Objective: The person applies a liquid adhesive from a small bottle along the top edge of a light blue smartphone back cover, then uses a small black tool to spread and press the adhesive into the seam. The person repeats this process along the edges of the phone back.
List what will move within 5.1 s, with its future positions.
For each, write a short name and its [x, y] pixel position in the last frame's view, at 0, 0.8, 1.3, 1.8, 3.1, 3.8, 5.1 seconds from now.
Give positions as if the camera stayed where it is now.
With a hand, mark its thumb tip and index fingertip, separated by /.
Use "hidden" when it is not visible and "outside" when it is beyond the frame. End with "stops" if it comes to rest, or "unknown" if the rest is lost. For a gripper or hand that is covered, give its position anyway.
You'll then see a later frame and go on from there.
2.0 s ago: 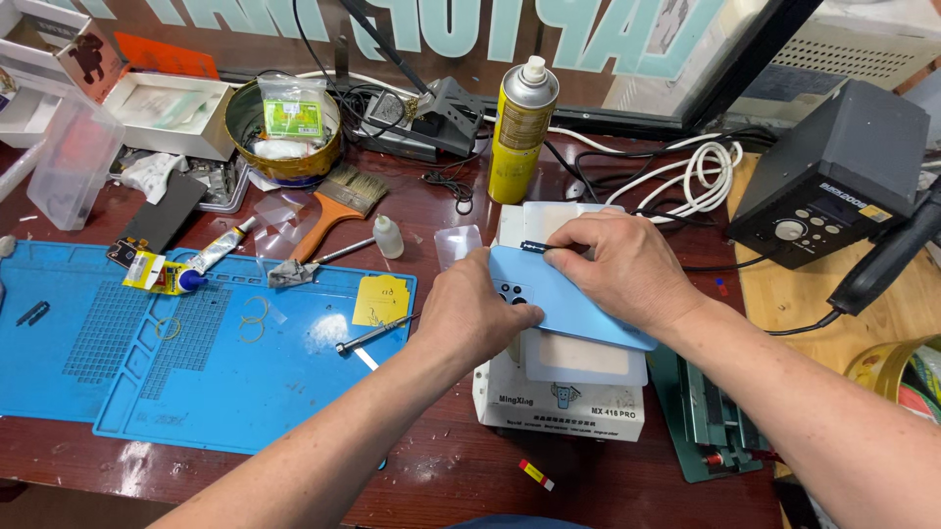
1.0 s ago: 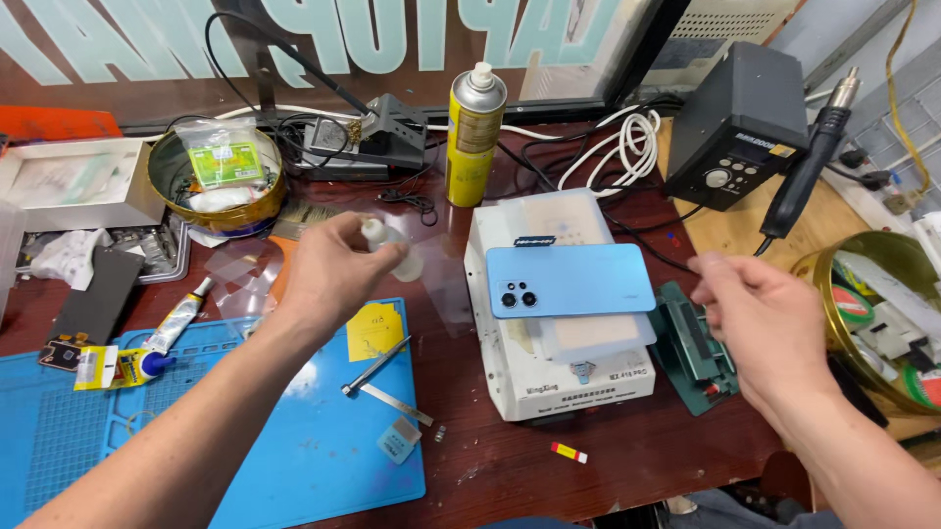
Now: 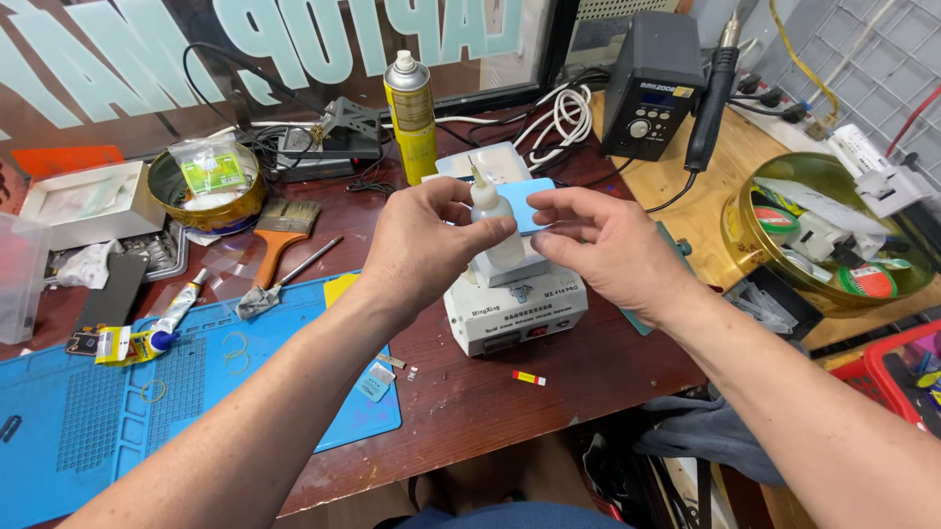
light blue smartphone: [520, 206] [522, 211] [517, 212] [515, 219] [505, 202] [497, 193] [481, 169]
small black razor blade: [489, 174] [489, 174] [489, 174] [489, 174] [489, 174] [474, 169] [464, 171]
small translucent dropper bottle: [497, 229] [553, 190] [526, 166] [541, 167] [340, 219] [347, 215] [347, 215]
left hand: [508, 227]/[481, 207] [489, 232]/[446, 205] [472, 206]/[457, 193] [466, 213]/[453, 198] [351, 222]/[331, 208] [452, 202]/[450, 210] [458, 202]/[448, 202]
right hand: [539, 244]/[529, 206] [538, 207]/[544, 180] [526, 192]/[528, 165] [539, 194]/[540, 169] [491, 180]/[486, 154] [487, 174]/[489, 175] [476, 176]/[481, 177]

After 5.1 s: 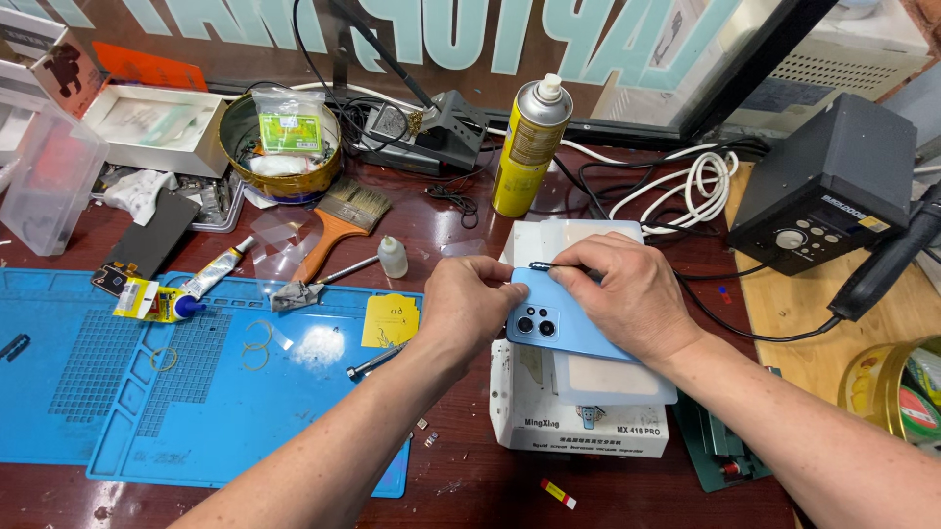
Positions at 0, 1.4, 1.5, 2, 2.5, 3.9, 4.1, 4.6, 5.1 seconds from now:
light blue smartphone: [579, 316] [582, 323] [592, 326] [592, 326] [592, 326] [576, 322] [573, 320] [596, 333] [596, 333]
small translucent dropper bottle: [393, 259] [393, 259] [393, 259] [413, 244] [589, 312] [606, 315] [607, 314] [606, 294] [421, 259]
left hand: [525, 290]/[513, 279] [522, 285]/[509, 277] [494, 272]/[479, 270] [423, 245]/[394, 228] [538, 307]/[495, 265] [520, 294]/[504, 263] [518, 296]/[503, 265] [568, 274]/[545, 253] [425, 262]/[412, 237]
right hand: [559, 273]/[564, 273] [546, 282]/[551, 269] [552, 288]/[555, 263] [649, 251]/[649, 225] [566, 329]/[578, 275] [583, 321]/[591, 290] [589, 320]/[596, 288] [574, 297]/[576, 257] [589, 277]/[588, 242]

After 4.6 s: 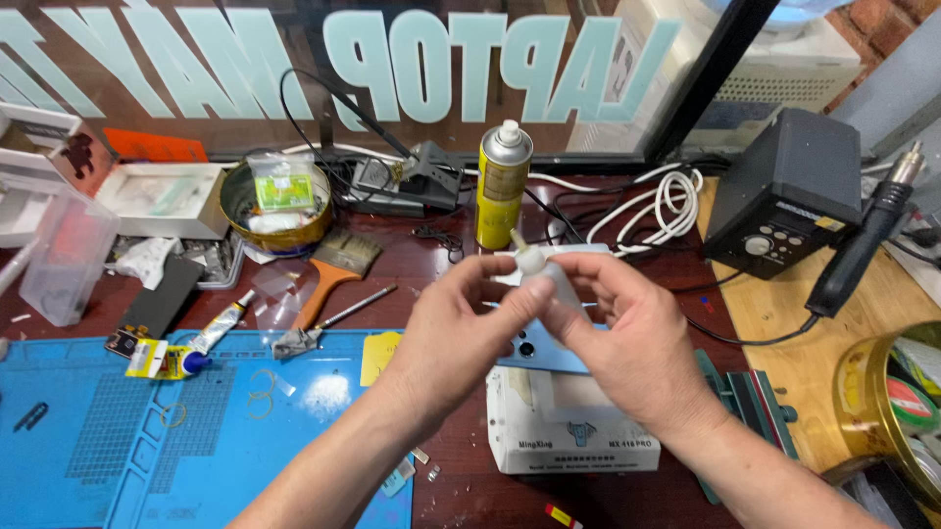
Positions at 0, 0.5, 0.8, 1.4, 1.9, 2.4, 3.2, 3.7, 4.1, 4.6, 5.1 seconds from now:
light blue smartphone: [556, 347] [556, 347] [556, 347] [556, 347] [556, 347] [556, 347] [572, 344] [572, 341] [569, 342] [572, 342] [576, 338]
small black razor blade: [522, 288] [522, 288] [522, 288] [522, 288] [522, 288] [522, 288] [513, 292] [512, 290] [510, 291] [511, 290] [631, 244]
small translucent dropper bottle: [554, 295] [409, 288] [401, 304] [404, 305] stops
left hand: [534, 285]/[518, 271] [416, 290]/[403, 268] [406, 307]/[395, 287] [413, 312]/[396, 287] [373, 315]/[367, 328] [460, 328]/[444, 316] [553, 382]/[496, 290] [556, 381]/[493, 287] [555, 381]/[497, 291] [555, 380]/[496, 290] [553, 377]/[488, 281]
right hand: [544, 306]/[545, 271] [560, 288]/[558, 258] [590, 289]/[586, 264] [593, 287]/[595, 272] [610, 291]/[607, 265] [596, 286]/[596, 252] [527, 294]/[523, 285] [529, 292]/[531, 286] [529, 296]/[528, 286] [528, 292]/[530, 284] [645, 249]/[644, 237]

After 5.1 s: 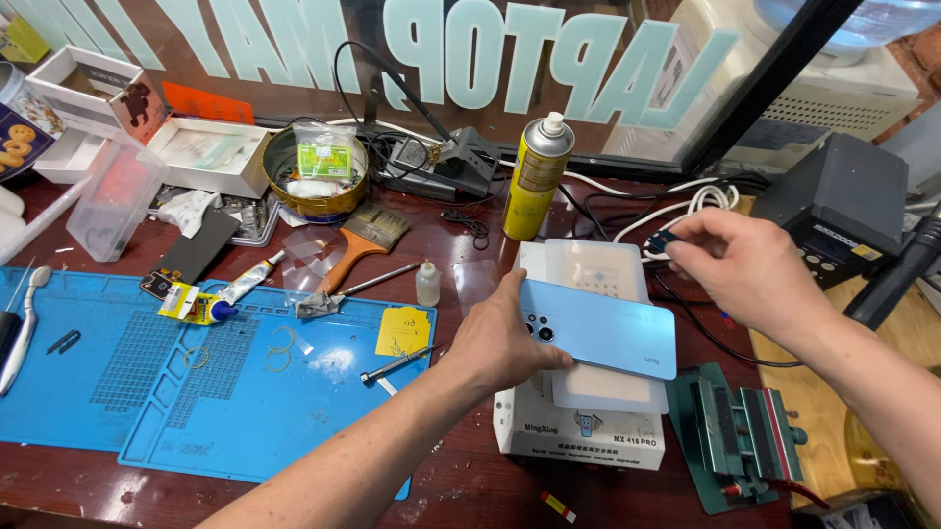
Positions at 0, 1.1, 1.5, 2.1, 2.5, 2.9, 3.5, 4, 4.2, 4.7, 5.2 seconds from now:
light blue smartphone: [595, 329] [620, 327] stops
small black razor blade: [660, 242] [668, 295] stops
right hand: [673, 250]/[674, 238] [676, 302]/[667, 288] [677, 301]/[669, 287] [676, 302]/[667, 291] [674, 306]/[664, 293] [678, 303]/[668, 290] [679, 303]/[669, 288] [676, 303]/[667, 289] [675, 303]/[667, 292] [670, 306]/[661, 294] [677, 306]/[673, 298]

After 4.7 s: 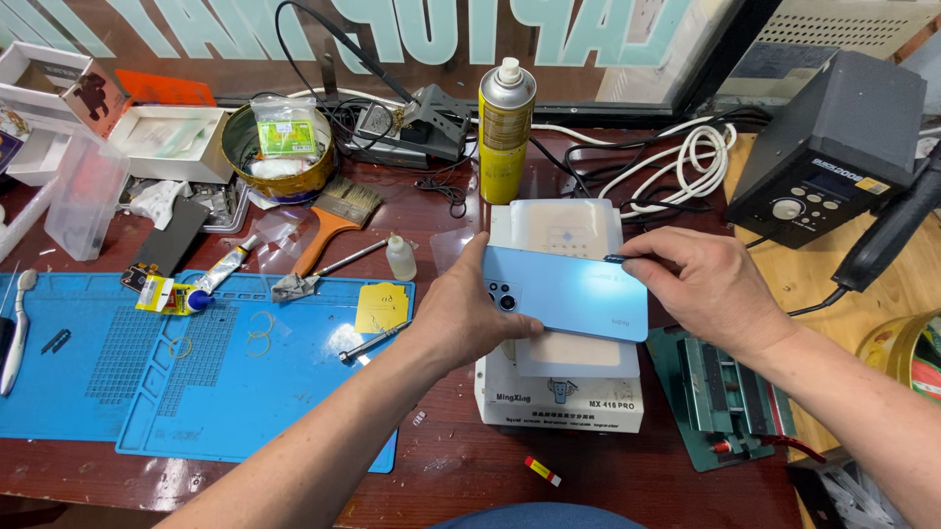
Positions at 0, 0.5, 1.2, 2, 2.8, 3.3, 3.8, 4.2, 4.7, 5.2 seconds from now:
small black razor blade: [619, 259] [622, 256] [616, 257] [610, 258] [601, 253] [599, 254] [585, 255] [582, 253] [580, 255] [546, 253]
right hand: [630, 267]/[622, 255] [640, 267]/[639, 258] [631, 265]/[629, 262] [625, 265]/[624, 258] [616, 261]/[617, 258] [615, 265]/[617, 260] [601, 264]/[606, 260] [593, 259]/[597, 255] [593, 261]/[601, 257] [557, 257]/[563, 255]

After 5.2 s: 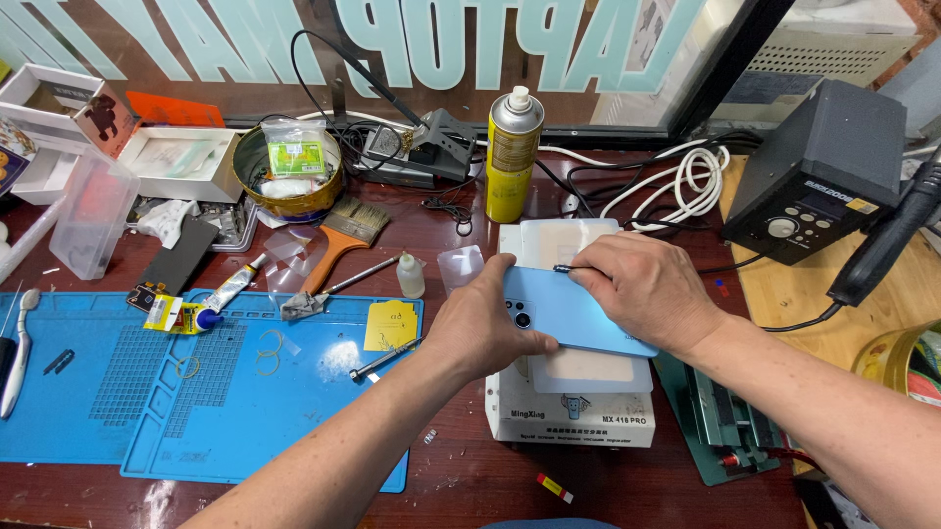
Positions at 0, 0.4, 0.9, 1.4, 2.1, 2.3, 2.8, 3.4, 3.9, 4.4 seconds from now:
small translucent dropper bottle: [410, 276] [410, 276] [410, 276] [410, 276] [410, 276] [410, 276] [409, 272] [408, 268] [513, 285] [627, 304]
left hand: [555, 356]/[503, 256] [555, 354]/[502, 257] [553, 354]/[502, 257] [551, 348]/[500, 253] [548, 278]/[485, 204] [534, 263]/[482, 200] [468, 218]/[466, 249] [414, 278]/[373, 236] [517, 282]/[498, 263] [528, 311]/[500, 276]
right hand: [576, 273]/[581, 271] [567, 272]/[571, 265] [567, 271]/[570, 261] [572, 275]/[575, 257] [577, 275]/[581, 256] [578, 275]/[584, 256] [587, 269]/[590, 250] [607, 247]/[605, 215] [574, 336]/[586, 274] [607, 319]/[622, 285]

